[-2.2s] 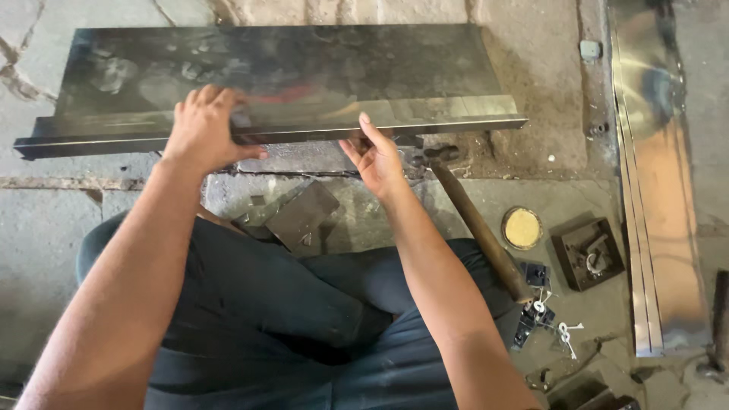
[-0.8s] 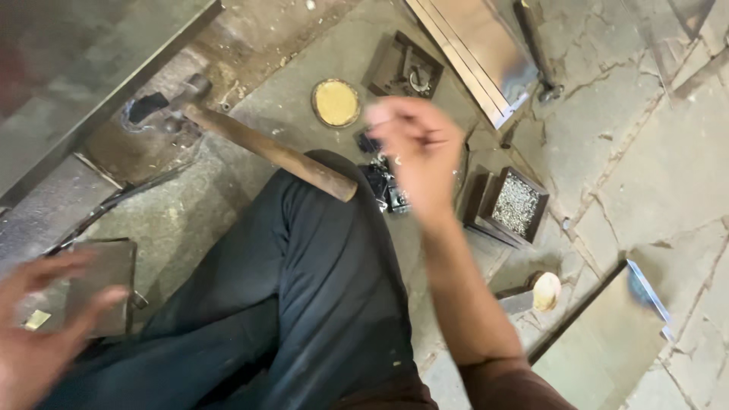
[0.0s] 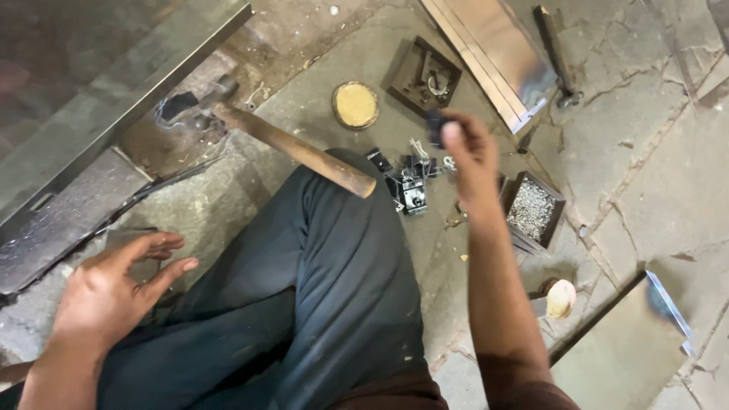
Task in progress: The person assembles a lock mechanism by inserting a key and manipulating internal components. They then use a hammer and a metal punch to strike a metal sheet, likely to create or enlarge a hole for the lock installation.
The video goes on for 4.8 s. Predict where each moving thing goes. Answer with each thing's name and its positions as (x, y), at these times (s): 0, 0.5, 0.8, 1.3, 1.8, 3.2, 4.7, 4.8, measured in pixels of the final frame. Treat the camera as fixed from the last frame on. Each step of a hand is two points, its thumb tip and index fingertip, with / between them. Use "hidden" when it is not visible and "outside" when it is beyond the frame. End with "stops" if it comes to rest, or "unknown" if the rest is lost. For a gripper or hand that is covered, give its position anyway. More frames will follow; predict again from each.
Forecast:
small black lock: (439, 128) (196, 166) (94, 205) (53, 208) (51, 195) (68, 215) hidden (129, 262)
silver keys: (450, 165) (256, 241) (116, 220) (134, 227) (98, 177) (90, 187) (82, 236) (103, 207)
left hand: (189, 268)/(174, 239) (116, 240)/(159, 211) outside/(84, 211) outside/(33, 205) (2, 197)/(27, 194) (31, 222)/(46, 208) (150, 254)/(158, 236) (129, 232)/(145, 238)
right hand: (446, 131)/(441, 120) (192, 165)/(192, 159) (65, 195)/(70, 191) (123, 207)/(124, 210) (114, 174)/(118, 167) (116, 169)/(119, 158) (95, 233)/(92, 225) (112, 191)/(109, 182)

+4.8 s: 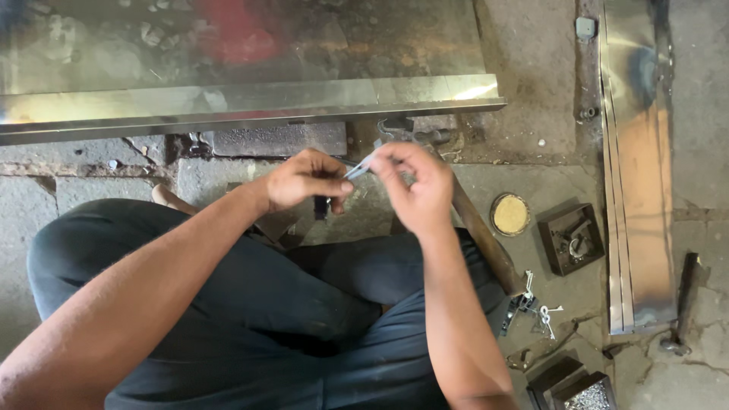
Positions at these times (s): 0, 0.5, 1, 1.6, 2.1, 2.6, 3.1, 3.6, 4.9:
small black lock: (322, 205) (285, 199) (281, 206) (275, 196) (290, 197) (314, 192) (336, 171) (360, 184) (360, 184)
silver keys: (362, 166) (294, 199) (288, 208) (283, 197) (298, 198) (314, 201) (350, 159) (375, 164) (380, 155)
left hand: (351, 189)/(347, 198) (331, 164)/(329, 179) (331, 181)/(329, 181) (321, 166)/(315, 173) (329, 161)/(325, 163) (339, 153)/(330, 159) (334, 126)/(332, 153) (355, 143)/(344, 171) (360, 159)/(336, 146)
right hand: (378, 161)/(380, 154) (383, 166)/(381, 150) (338, 196)/(336, 184) (354, 166)/(359, 183) (388, 146)/(381, 152) (353, 156)/(348, 157) (376, 142)/(369, 147) (380, 148)/(378, 162) (399, 150)/(389, 157)

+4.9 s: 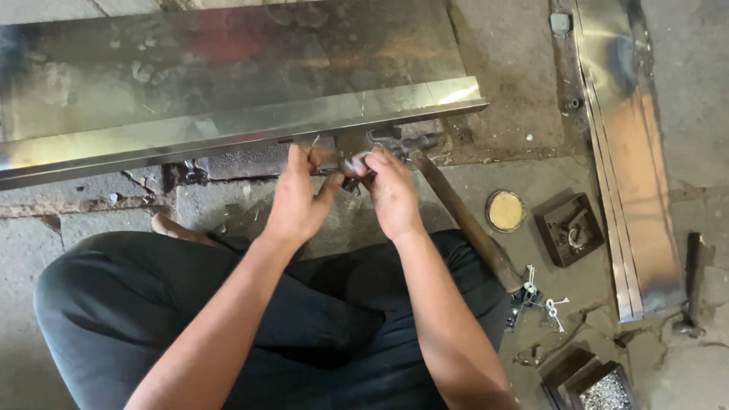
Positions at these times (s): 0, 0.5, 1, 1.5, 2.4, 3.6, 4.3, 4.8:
silver keys: (358, 164) (362, 148) (352, 171) (349, 166) (357, 163) (375, 163) (357, 139) (334, 158)
left hand: (338, 170)/(314, 160) (324, 164)/(322, 160) (325, 160)/(328, 168) (327, 183)/(329, 166) (327, 184)/(323, 161) (345, 219)/(340, 204) (314, 166)/(307, 175) (324, 163)/(325, 156)
right hand: (375, 157)/(367, 165) (353, 163)/(354, 164) (338, 197)/(354, 173) (338, 183)/(363, 172) (344, 184)/(363, 173) (362, 192)/(384, 177) (366, 139)/(353, 145) (346, 154)/(338, 165)

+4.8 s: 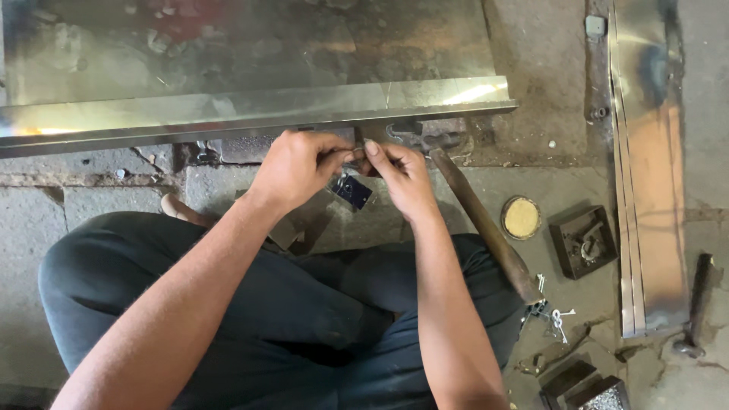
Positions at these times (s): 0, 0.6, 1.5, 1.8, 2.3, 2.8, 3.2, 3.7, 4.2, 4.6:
silver keys: (358, 151) (347, 174) (353, 162) (350, 168) (353, 163) (357, 157) (356, 159) (353, 160) (357, 160) (383, 145)
left hand: (349, 156)/(350, 148) (347, 161)/(344, 156) (333, 148)/(329, 131) (335, 156)/(327, 135) (350, 166)/(353, 143) (341, 166)/(340, 152) (336, 156)/(335, 145) (344, 158)/(347, 148) (347, 152)/(354, 135) (361, 167)/(359, 155)
right hand: (370, 148)/(359, 159) (363, 183)/(359, 140) (347, 175)/(345, 170) (342, 181)/(344, 177) (326, 188)/(326, 182) (344, 169)/(340, 167) (344, 172)/(343, 166) (344, 171)/(345, 163) (342, 172)/(343, 171) (375, 153)/(371, 143)

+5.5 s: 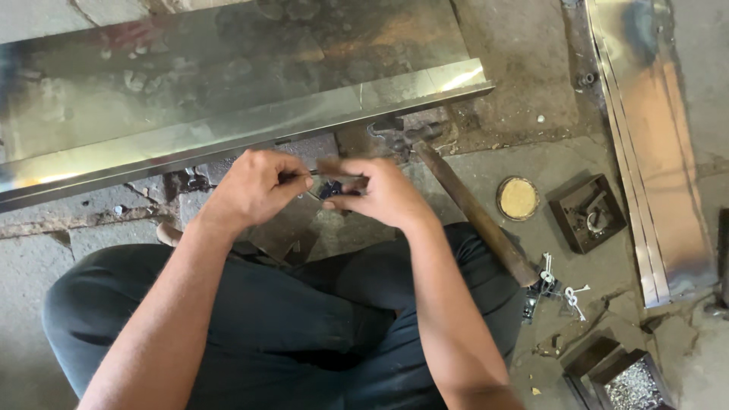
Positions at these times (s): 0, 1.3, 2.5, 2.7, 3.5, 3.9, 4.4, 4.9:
left hand: (309, 182)/(307, 175) (309, 164)/(308, 171) (299, 158)/(294, 160) (298, 154)/(293, 159) (317, 162)/(309, 165) (308, 166)/(302, 173) (304, 169)/(301, 176) (310, 173)/(311, 178)
right hand: (328, 206)/(323, 165) (348, 153)/(339, 149) (333, 174)/(329, 184) (339, 163)/(332, 175) (349, 143)/(340, 149) (324, 171)/(320, 161) (319, 180)/(323, 174) (315, 193)/(328, 183)

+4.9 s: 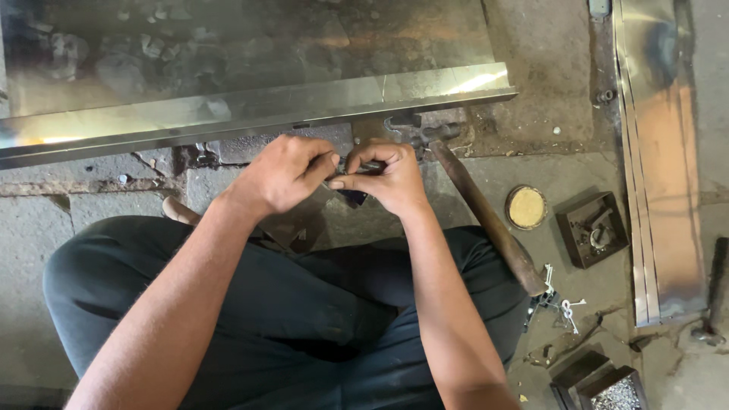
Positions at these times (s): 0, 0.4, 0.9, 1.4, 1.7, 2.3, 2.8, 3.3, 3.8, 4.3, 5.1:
small black lock: (353, 195) (353, 195) (353, 195) (353, 195) (353, 195) (362, 190) (367, 193) (376, 181) (341, 111) (336, 113) (363, 117)
silver keys: hidden hidden (339, 149) (331, 140) (339, 142) (409, 173) (400, 135) (417, 131) (356, 125) (352, 136) (371, 138)
left hand: (333, 161)/(333, 165) (323, 141)/(318, 154) (325, 118)/(331, 118) (335, 134)/(338, 133) (344, 142)/(348, 143) (353, 182)/(344, 158) (359, 211)/(361, 171) (369, 200)/(367, 160) (347, 132)/(342, 86) (344, 136)/(342, 89) (356, 113)/(355, 108)
right hand: (335, 182)/(349, 172) (348, 172)/(358, 161) (346, 167)/(351, 167) (387, 151)/(380, 143) (329, 199)/(331, 170) (406, 174)/(407, 154) (411, 147)/(392, 137) (423, 129)/(404, 131) (362, 139)/(356, 137) (358, 147)/(362, 138) (364, 136)/(366, 126)

